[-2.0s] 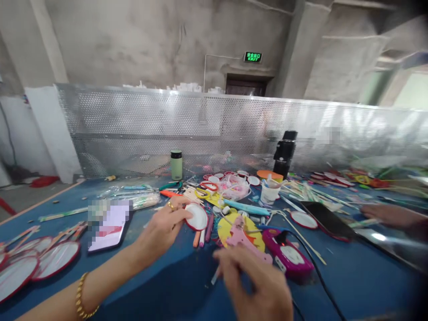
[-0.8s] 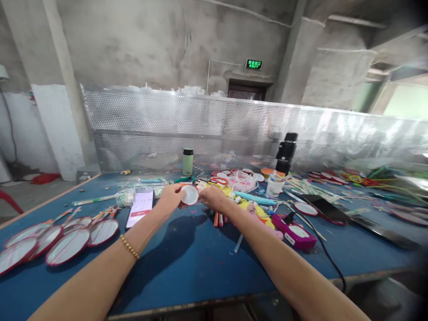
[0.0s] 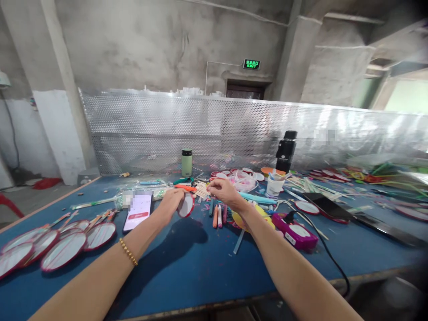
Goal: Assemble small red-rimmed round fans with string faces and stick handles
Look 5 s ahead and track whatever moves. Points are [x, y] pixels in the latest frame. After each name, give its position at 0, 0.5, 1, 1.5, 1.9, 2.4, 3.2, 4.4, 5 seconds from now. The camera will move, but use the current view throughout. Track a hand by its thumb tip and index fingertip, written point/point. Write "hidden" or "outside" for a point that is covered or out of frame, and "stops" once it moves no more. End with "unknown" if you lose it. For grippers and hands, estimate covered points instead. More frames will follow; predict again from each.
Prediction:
small red-rimmed round white fan face: [187, 205] [205, 236] [205, 236] [205, 236] [205, 236] [205, 236] [205, 236] [205, 236] [204, 228]
left hand: [185, 198]/[190, 200] [197, 197]/[197, 205] [196, 203]/[196, 204] [193, 203]/[193, 205] [195, 205]/[194, 208] [198, 208]/[197, 209] [195, 205]/[192, 207] [206, 217]/[197, 219] [207, 239]/[200, 222]
right hand: [208, 189]/[206, 192] [200, 199]/[201, 203] [197, 202]/[197, 206] [198, 202]/[197, 206] [198, 207]/[197, 209] [200, 201]/[200, 204] [196, 205]/[195, 206] [203, 199]/[202, 201] [207, 220]/[205, 205]

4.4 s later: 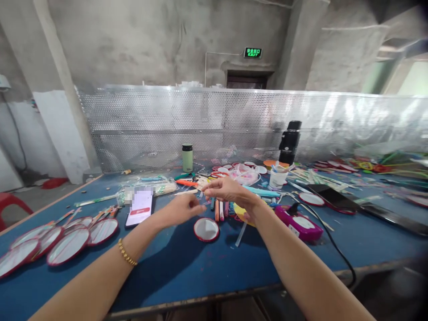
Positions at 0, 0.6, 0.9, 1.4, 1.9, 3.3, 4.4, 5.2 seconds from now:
small red-rimmed round white fan face: [206, 230] [205, 221] [204, 209] [207, 217] [206, 220] [206, 216] [205, 209] [188, 188]
left hand: [207, 210]/[198, 213] [208, 233]/[201, 215] [206, 220]/[205, 199] [206, 232]/[208, 203] [205, 235]/[213, 206] [205, 231]/[209, 205] [200, 219]/[205, 199] [192, 196]/[187, 180]
right hand: [203, 193]/[203, 195] [208, 213]/[206, 199] [211, 212]/[206, 203] [205, 224]/[208, 216] [201, 227]/[199, 213] [202, 223]/[199, 211] [203, 215]/[202, 210] [198, 196]/[199, 192]

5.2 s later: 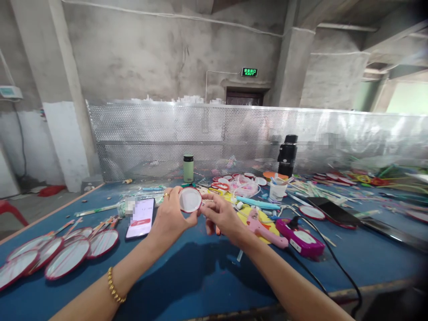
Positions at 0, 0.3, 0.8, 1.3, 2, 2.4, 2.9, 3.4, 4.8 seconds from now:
small red-rimmed round white fan face: [190, 200] [197, 205] [192, 202] [189, 202] [191, 203] [194, 206] [184, 201] [191, 217] [196, 224]
left hand: [194, 208]/[189, 192] [201, 211]/[197, 196] [190, 203]/[186, 209] [188, 204]/[183, 208] [190, 204]/[187, 209] [192, 206]/[188, 210] [182, 202]/[181, 205] [187, 217]/[191, 215] [192, 227]/[199, 215]
right hand: [200, 208]/[200, 204] [203, 205]/[202, 210] [200, 205]/[201, 203] [198, 215]/[201, 210] [198, 219]/[190, 206] [203, 218]/[194, 206] [218, 195]/[217, 193] [210, 208]/[209, 211] [203, 210]/[203, 211]

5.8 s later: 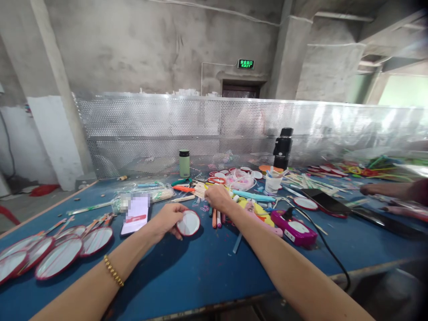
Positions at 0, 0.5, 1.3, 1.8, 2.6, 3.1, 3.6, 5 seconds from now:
left hand: [183, 222]/[191, 215] [183, 222]/[191, 216] [190, 213]/[192, 212] [192, 207]/[190, 211] [194, 205]/[189, 212] [187, 194]/[187, 199] [188, 200]/[186, 206] [191, 241]/[188, 221]
right hand: [208, 198]/[208, 200] [193, 200]/[195, 203] [200, 206]/[200, 208] [193, 209]/[195, 211] [193, 207]/[194, 211] [187, 195]/[187, 197] [193, 197]/[196, 202] [196, 227]/[196, 204]

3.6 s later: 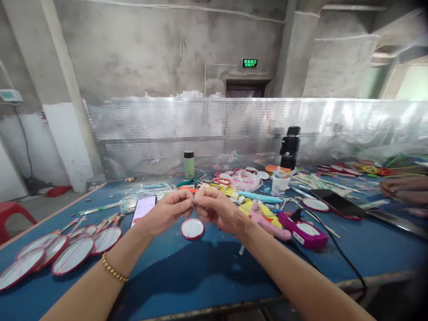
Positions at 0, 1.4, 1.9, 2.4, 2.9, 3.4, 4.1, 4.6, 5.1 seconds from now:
small red-rimmed round white fan face: [193, 229] [192, 228] [192, 206] [195, 211] [198, 216] [199, 216] [198, 216] [192, 201] [185, 194]
left hand: [193, 201]/[190, 207] [196, 242]/[193, 222] [193, 216]/[196, 197] [191, 220]/[200, 203] [195, 227]/[203, 195] [196, 227]/[205, 203] [196, 226]/[203, 202] [192, 209]/[190, 190] [191, 203]/[182, 189]
right hand: [197, 197]/[201, 203] [201, 227]/[200, 205] [205, 217]/[202, 200] [202, 225]/[197, 209] [201, 223]/[197, 211] [199, 222]/[195, 210] [203, 207]/[208, 216] [203, 196]/[206, 202] [198, 202]/[198, 199]

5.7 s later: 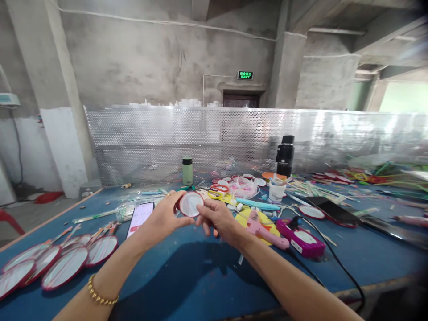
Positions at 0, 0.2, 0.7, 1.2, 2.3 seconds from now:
left hand: [194, 217]/[191, 196] [189, 206]/[188, 194] [188, 204]/[185, 211] stops
right hand: [196, 206]/[197, 214] [199, 202]/[200, 211] [196, 202]/[194, 210] [201, 196]/[192, 212] [200, 199]/[191, 211]

